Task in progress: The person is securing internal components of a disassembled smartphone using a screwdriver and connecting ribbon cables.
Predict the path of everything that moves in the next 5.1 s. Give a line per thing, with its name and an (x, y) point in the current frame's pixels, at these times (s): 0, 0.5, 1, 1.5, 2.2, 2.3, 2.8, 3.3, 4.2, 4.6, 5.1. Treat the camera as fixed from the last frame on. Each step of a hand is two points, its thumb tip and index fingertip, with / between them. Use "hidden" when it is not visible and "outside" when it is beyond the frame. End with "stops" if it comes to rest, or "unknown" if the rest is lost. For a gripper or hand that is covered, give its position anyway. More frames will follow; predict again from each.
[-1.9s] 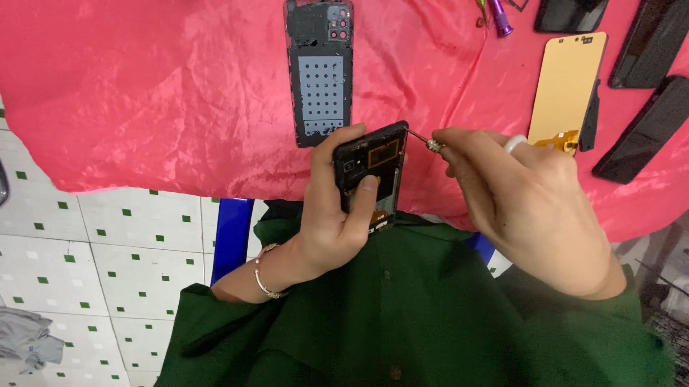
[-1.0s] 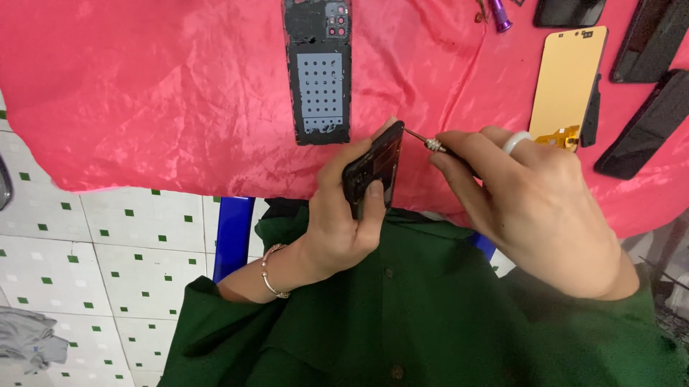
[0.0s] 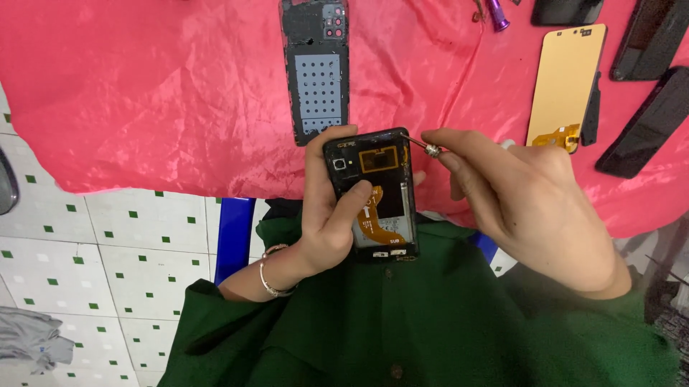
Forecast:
opened black smartphone with orange ribbon cable: (374, 195) (375, 192) (376, 191) (378, 181) (377, 184) (377, 184) (382, 186) (391, 191) (400, 191) stops
black-handled screwdriver with silver chuck: (444, 155) (446, 159) (453, 164) (440, 157) (439, 158) (439, 156) (445, 155) (456, 157) (472, 171) (472, 174) (477, 175)
left hand: (368, 182)/(356, 135) (370, 186)/(351, 143) (372, 183)/(352, 140) (377, 188)/(352, 149) (378, 192)/(358, 150) (378, 191)/(361, 151) (383, 192)/(368, 153) (390, 191)/(373, 143) (399, 198)/(383, 153) (396, 199)/(379, 158) (398, 200)/(378, 156)
right hand: (455, 165)/(434, 140) (451, 168)/(435, 139) (436, 168)/(433, 135) (438, 170)/(441, 134) (488, 168)/(473, 178) (478, 167)/(465, 169) (525, 171)/(465, 150) (557, 179)/(479, 158) (518, 185)/(493, 153) (485, 183)/(500, 180) (459, 191)/(501, 159)

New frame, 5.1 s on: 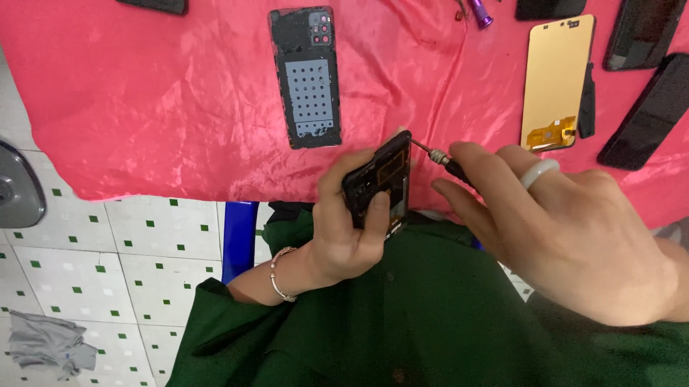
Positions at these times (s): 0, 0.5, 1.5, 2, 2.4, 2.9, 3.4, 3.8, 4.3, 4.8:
opened black smartphone with orange ribbon cable: (381, 185) (378, 183) (386, 170) (386, 170) (383, 169) (384, 167) (397, 167) (401, 175) (422, 132) (399, 122)
black-handled screwdriver with silver chuck: (454, 168) (461, 167) (517, 181) (498, 171) (490, 160) (479, 156) (476, 155) (481, 167) (498, 132) (462, 124)
left hand: (381, 196)/(359, 154) (383, 193)/(364, 155) (394, 193)/(386, 157) (388, 189)/(381, 154) (386, 181)/(379, 145) (396, 178)/(390, 147) (409, 178)/(410, 145) (411, 189)/(415, 162) (416, 131)/(410, 84) (377, 88)/(376, 60)
right hand: (438, 185)/(475, 151) (449, 184)/(483, 169) (514, 187)/(515, 177) (486, 179)/(493, 157) (484, 160)/(488, 158) (475, 159)/(474, 149) (479, 159)/(475, 148) (476, 173)/(470, 154) (481, 130)/(489, 113) (454, 126)/(449, 111)

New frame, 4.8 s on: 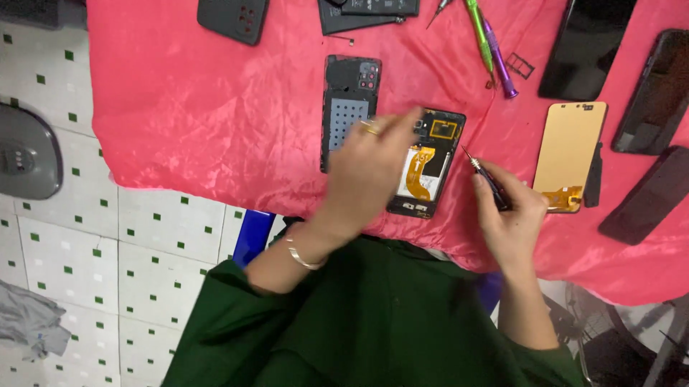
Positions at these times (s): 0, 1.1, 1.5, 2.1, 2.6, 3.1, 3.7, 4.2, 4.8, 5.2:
black-handled screwdriver with silver chuck: (486, 176) (472, 182) (475, 181) (477, 179) (483, 178) (488, 178) (471, 228) (471, 241) (474, 240) (464, 240)
left hand: (417, 132)/(421, 109) (360, 116)/(363, 116) (363, 118)/(362, 114) (354, 111)/(358, 109) (363, 101)/(373, 96) (360, 108)/(372, 94) (429, 209)/(432, 188) (430, 228)/(431, 205) (436, 229)/(442, 209) (441, 225)/(456, 213)
right hand: (478, 176)/(476, 162) (464, 183)/(464, 168) (467, 182)/(468, 169) (469, 179)/(470, 166) (475, 177)/(476, 164) (478, 176)/(479, 164) (461, 226)/(457, 212) (465, 241)/(459, 228) (470, 238)/(467, 228) (472, 243)/(461, 231)

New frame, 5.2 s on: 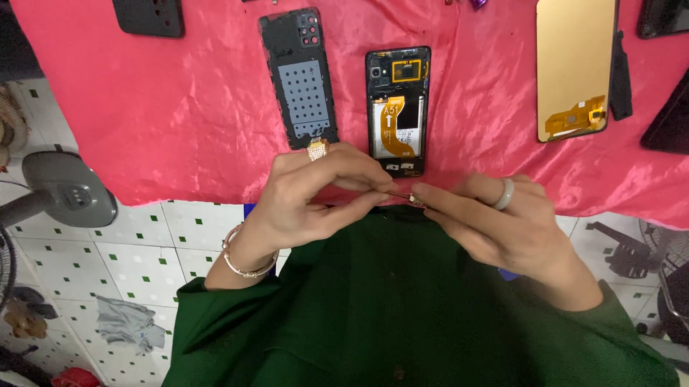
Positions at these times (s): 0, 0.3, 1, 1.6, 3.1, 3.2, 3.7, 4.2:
opened black smartphone with orange ribbon cable: (397, 113) (397, 113) (397, 113) (401, 116) (414, 116) (420, 115) (425, 151) (426, 143)
black-handled screwdriver with silver chuck: (424, 204) hidden hidden (463, 142) (481, 132) (493, 129) (499, 160) (506, 171)
left hand: (387, 194)/(390, 179) (389, 201)/(389, 172) (385, 195)/(390, 162) (412, 78)/(392, 45) (431, 91)/(408, 72) (430, 97)/(419, 65) (432, 145)/(431, 100) (430, 152)/(433, 108)
right hand: (435, 207)/(418, 195) (436, 212)/(400, 189) (431, 206)/(395, 186) (461, 146)/(444, 112) (477, 131)/(460, 96) (490, 131)/(471, 96) (498, 159)/(470, 121) (501, 154)/(471, 122)

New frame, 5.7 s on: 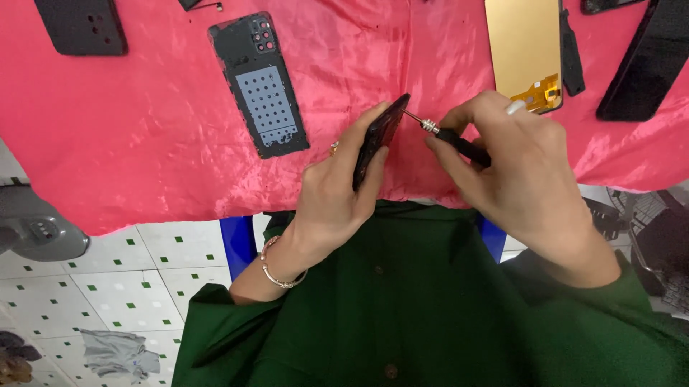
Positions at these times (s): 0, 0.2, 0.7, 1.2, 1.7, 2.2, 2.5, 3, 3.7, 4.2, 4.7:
opened black smartphone with orange ribbon cable: (380, 140) (377, 138) (378, 137) (381, 135) (379, 136) (364, 144) (355, 146) (363, 148) (354, 135) (348, 134) (348, 134)
black-handled screwdriver with silver chuck: (447, 135) (443, 133) (460, 133) (439, 133) (425, 139) (431, 134) (416, 140) (418, 137) (413, 101) (415, 102) (422, 128)
left hand: (379, 153)/(378, 111) (378, 149)/(375, 108) (382, 150)/(382, 107) (374, 157)/(374, 106) (361, 163)/(356, 132) (360, 160)/(354, 123) (356, 157)/(345, 119) (357, 161)/(353, 119) (325, 118)/(300, 91) (259, 100)/(256, 101) (248, 115)/(241, 117)
right hand: (431, 140)/(453, 130) (414, 156)/(443, 123) (429, 125)/(459, 138) (413, 152)/(437, 132) (406, 152)/(419, 148) (418, 147)/(418, 130) (416, 144)/(411, 127) (409, 138)/(402, 123) (399, 101)/(408, 92) (403, 100)/(406, 93) (406, 132)/(408, 121)

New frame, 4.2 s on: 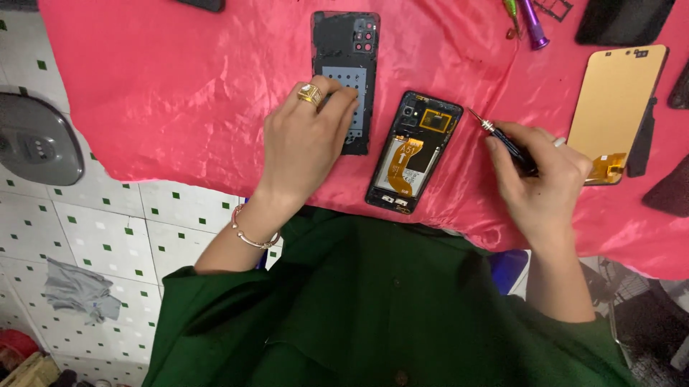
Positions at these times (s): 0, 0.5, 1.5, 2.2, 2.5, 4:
black-handled screwdriver with silver chuck: (504, 141) (508, 170) (461, 219) hidden hidden hidden
left hand: (353, 96)/(350, 96) (349, 111)/(346, 112) (404, 187)/(412, 183) (411, 204)/(421, 198) (399, 211)/(413, 211) (425, 244)/(423, 228)
right hand: (492, 136)/(497, 130) (490, 169)/(496, 159) (453, 221)/(461, 199) (452, 222)/(429, 207) (451, 230)/(428, 222) (468, 263)/(452, 244)

